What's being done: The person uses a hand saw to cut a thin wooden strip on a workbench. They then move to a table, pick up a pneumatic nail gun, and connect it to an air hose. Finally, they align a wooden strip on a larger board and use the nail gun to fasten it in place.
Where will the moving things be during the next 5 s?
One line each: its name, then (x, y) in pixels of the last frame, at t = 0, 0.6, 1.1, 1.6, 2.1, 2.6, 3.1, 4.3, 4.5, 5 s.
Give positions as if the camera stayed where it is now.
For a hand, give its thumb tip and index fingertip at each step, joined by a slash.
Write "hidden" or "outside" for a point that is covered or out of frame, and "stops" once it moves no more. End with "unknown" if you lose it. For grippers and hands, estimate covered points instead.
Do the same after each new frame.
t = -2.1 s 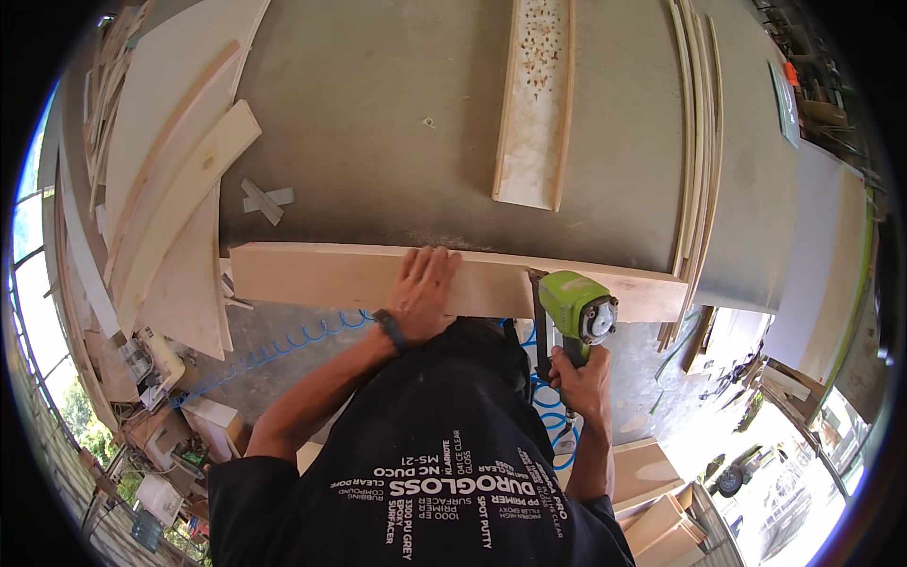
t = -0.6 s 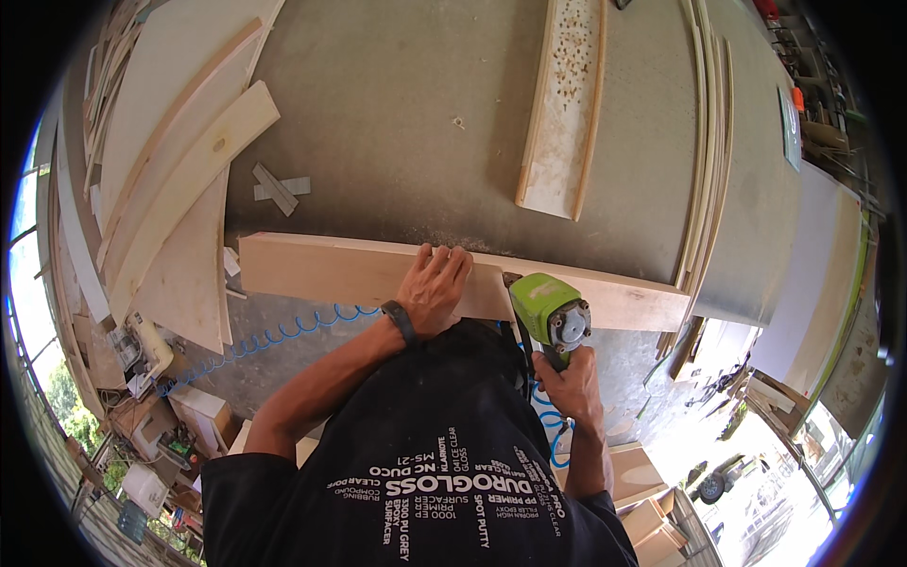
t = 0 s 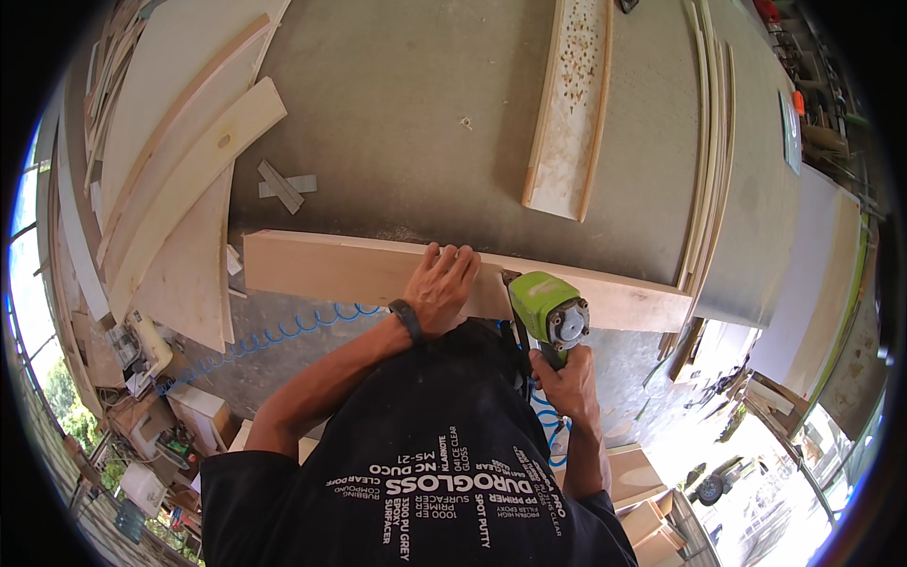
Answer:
green pneumatic nail gun: (547, 312) (553, 307) (545, 309) (497, 313) (503, 316) (507, 309) (515, 308) (505, 304) (504, 303) (457, 293)
long wooden board with edge strip and white underside: (476, 281) (474, 284) (465, 279) (437, 260) (442, 271) (448, 270) (445, 271) (442, 271) (440, 271) (434, 269)
blue coiled air hose: (546, 411) (552, 408) (532, 389) (444, 375) (456, 349) (466, 381) (463, 376) (458, 377) (457, 377) (443, 393)
left hand: (461, 307)/(472, 255) (457, 304)/(468, 253) (388, 286)/(393, 244) (397, 266)/(409, 224) (396, 271)/(401, 237) (396, 272)/(402, 236) (397, 269)/(402, 237) (398, 266)/(403, 237) (398, 267)/(404, 238) (398, 274)/(405, 240)
right hand: (533, 354)/(542, 358) (540, 347)/(544, 356) (533, 347)/(538, 352) (466, 352)/(468, 366) (475, 354)/(482, 359) (481, 347)/(486, 360) (486, 345)/(490, 358) unknown

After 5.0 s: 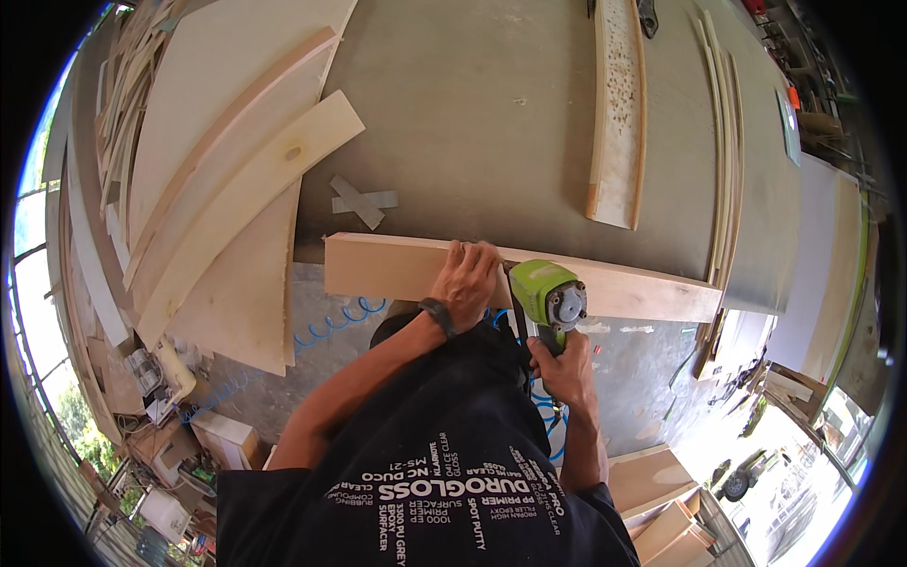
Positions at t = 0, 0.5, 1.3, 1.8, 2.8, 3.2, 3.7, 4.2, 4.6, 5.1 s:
green pneumatic nail gun: (546, 298) (544, 297) (547, 296) (632, 315) (689, 307) (701, 344) (665, 368) (683, 354) (690, 342) (676, 310)
long wooden board with edge strip and white underside: (519, 278) (518, 277) (516, 278) (538, 241) (538, 236) (538, 236) (557, 238) (597, 247) stops
gray strip of nails: (370, 200) (370, 200) (370, 200) (370, 200) hidden hidden hidden (366, 203) (363, 202) (508, 180)
blue coiled air hose: (539, 390) (534, 392) (531, 390) (529, 351) (524, 350) (503, 318) (510, 322) (500, 311) (495, 324) (491, 351)
left hand: (481, 285)/(489, 253) (482, 286)/(489, 253) (480, 287)/(490, 251) (487, 254)/(491, 224) (586, 317)/(578, 263) (458, 249)/(439, 189) (374, 211)/(366, 197) (352, 214)/(350, 191) (335, 216)/(338, 202) (494, 185)/(490, 172)
right hand: (533, 340)/(539, 346) (530, 337)/(536, 343) (534, 335)/(537, 346) (601, 339)/(595, 347) (676, 331)/(683, 292) (701, 370)/(713, 333) (664, 383)/(674, 356) (678, 372)/(688, 338) (684, 365)/(696, 323) (661, 334)/(673, 281)

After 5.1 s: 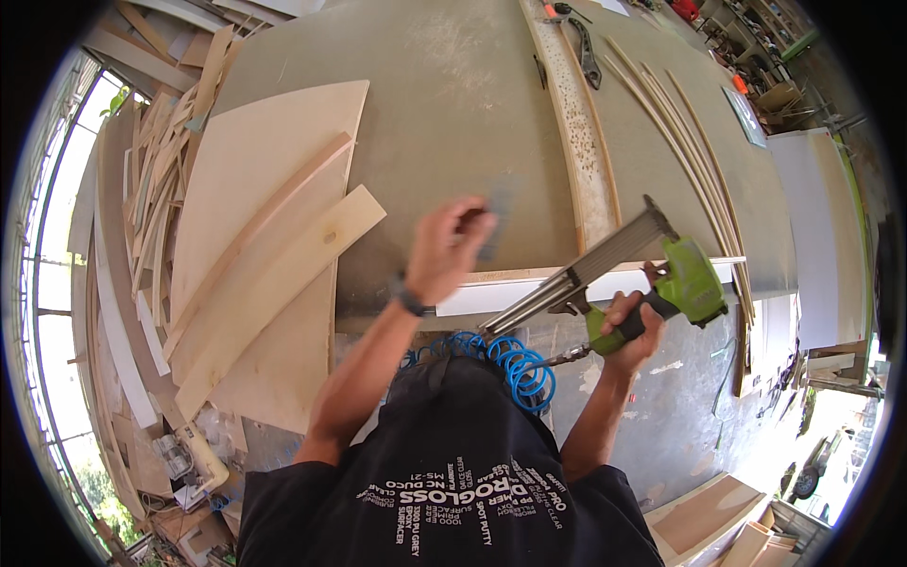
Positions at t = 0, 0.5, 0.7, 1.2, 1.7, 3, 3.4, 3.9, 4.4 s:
green pneumatic nail gun: (656, 283) (637, 272) (636, 273) (633, 286) (623, 346) (672, 422) (706, 404) (620, 336) (615, 326)
long wooden board with edge strip and white underside: (584, 286) (584, 286) (584, 286) (584, 286) (584, 286) (608, 283) (600, 313) (584, 325) (580, 327)
gray strip of nails: (496, 218) (589, 224) (600, 231) hidden hidden hidden hidden hidden hidden
blue coiled air hose: (513, 363) (503, 360) (502, 360) (495, 364) (487, 374) (533, 392) (552, 391) (564, 400) (567, 399)
left hand: (486, 221)/(482, 215) (574, 231)/(579, 220) (579, 238)/(589, 225) (598, 281)/(599, 237) (518, 241)/(526, 245) (451, 319)/(458, 309) (467, 343)/(470, 305) stops
right hand: (648, 304)/(648, 265) (622, 294)/(608, 284) (620, 294)/(609, 281) (617, 302)/(614, 270) (628, 351)/(626, 327) (671, 426)/(677, 409) (691, 409)/(703, 385) (611, 369)/(610, 378) (610, 358)/(611, 364)

